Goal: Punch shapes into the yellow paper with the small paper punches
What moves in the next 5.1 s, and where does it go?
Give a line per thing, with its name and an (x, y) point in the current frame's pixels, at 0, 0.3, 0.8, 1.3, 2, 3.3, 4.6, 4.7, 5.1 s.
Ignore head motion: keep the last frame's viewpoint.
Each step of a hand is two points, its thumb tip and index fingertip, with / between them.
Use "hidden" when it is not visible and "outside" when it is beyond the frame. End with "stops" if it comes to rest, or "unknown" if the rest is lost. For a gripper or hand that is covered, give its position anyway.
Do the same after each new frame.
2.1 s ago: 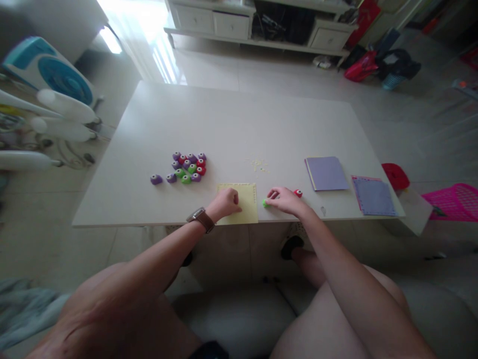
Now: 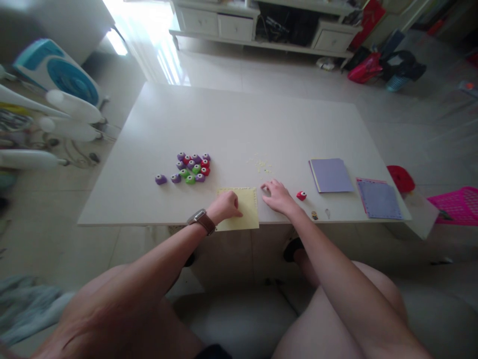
green paper punch: hidden hidden (285, 201) hidden hidden hidden (301, 200) stops
green paper punch: (190, 179) (190, 179) (190, 179) (191, 181) (192, 182) (271, 199) (264, 204) stops
left hand: (240, 215)/(236, 211) (239, 216)/(236, 211) (240, 215)/(236, 211) (219, 184)/(215, 182) (193, 186)/(194, 185) (257, 228)/(259, 213) (248, 218)/(255, 218) stops
right hand: (265, 196)/(261, 188) (265, 192)/(263, 181) (289, 201)/(282, 199) (296, 197)/(286, 195) (282, 197)/(279, 197) (272, 202)/(270, 200) (266, 207)/(261, 205) stops

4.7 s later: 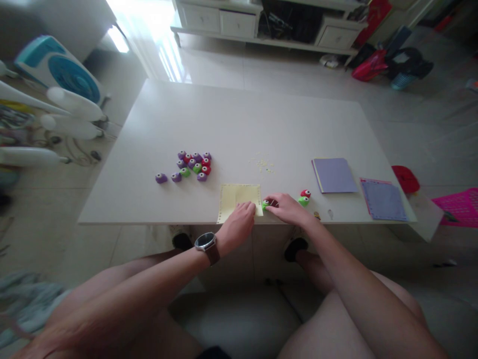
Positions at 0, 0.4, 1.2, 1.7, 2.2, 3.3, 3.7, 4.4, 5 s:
green paper punch: (265, 204) (263, 206) (261, 207) (260, 207) (261, 206) (261, 206) (261, 207) (270, 200) (278, 207)
left hand: (249, 218)/(256, 218) (251, 220)/(257, 219) (252, 225)/(258, 221) (254, 224)/(260, 220) (269, 205)/(259, 205) (268, 207)/(259, 202) (246, 213)/(242, 206) stops
right hand: (267, 207)/(262, 206) (266, 208)/(261, 206) (261, 206)/(266, 203) (261, 206)/(266, 203) (261, 206)/(267, 202) (260, 207)/(265, 204) (261, 207)/(266, 204) (271, 204)/(269, 201) (279, 211)/(273, 207)

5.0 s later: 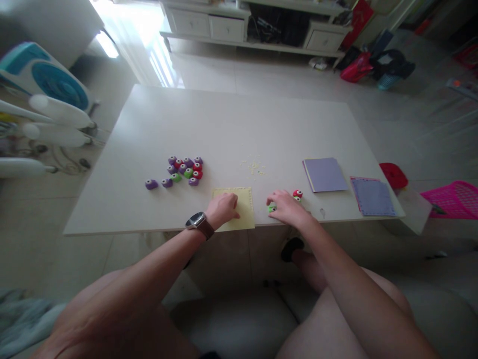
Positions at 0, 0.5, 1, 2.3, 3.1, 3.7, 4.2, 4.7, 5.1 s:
green paper punch: (271, 208) (270, 209) (273, 205) hidden hidden hidden (287, 192) stops
purple paper punch: (193, 182) (193, 182) (193, 182) (199, 183) (255, 163) (257, 173) (261, 166) (262, 173) (261, 171)
left hand: (239, 217)/(234, 210) (239, 217)/(234, 210) (239, 217)/(235, 210) (199, 187)/(204, 184) (250, 163)/(250, 159) (252, 170)/(251, 167) (259, 164)/(258, 161) (261, 171)/(257, 164) (262, 169)/(256, 161)
right hand: (272, 213)/(267, 209) (267, 211)/(262, 192) (278, 207)/(270, 205) (268, 198)/(267, 193) (253, 170)/(257, 158) (262, 171)/(259, 167) (266, 161)/(265, 162) (268, 168)/(266, 166) (266, 167)/(265, 165)

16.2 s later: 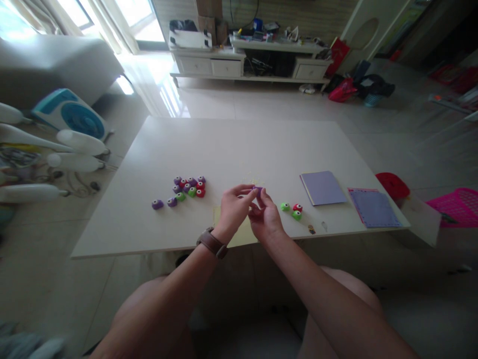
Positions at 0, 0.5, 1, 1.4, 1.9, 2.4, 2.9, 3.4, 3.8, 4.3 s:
yellow paper sheet: (240, 229) (240, 229) (240, 229) (240, 229) (240, 229) (240, 229) (240, 229) (240, 229) (231, 224) (231, 225)
purple paper punch: (258, 190) (258, 191) (258, 191) (258, 191) (257, 190) (257, 188) (255, 196) (258, 201) (262, 213) (263, 221)
left hand: (261, 190)/(258, 188) (261, 190)/(258, 189) (261, 190)/(258, 189) (260, 190)/(258, 189) (260, 189)/(256, 187) (259, 189)/(252, 180) (258, 195)/(251, 187) (256, 210)/(251, 196) (250, 243)/(257, 235) (248, 240)/(253, 241)
right hand: (261, 186)/(260, 190) (260, 186)/(260, 190) (261, 186)/(259, 190) (261, 186)/(259, 190) (259, 186)/(259, 188) (261, 180)/(260, 184) (259, 188)/(263, 193) (256, 201)/(261, 197) (258, 213)/(262, 208) (266, 223)/(262, 224)

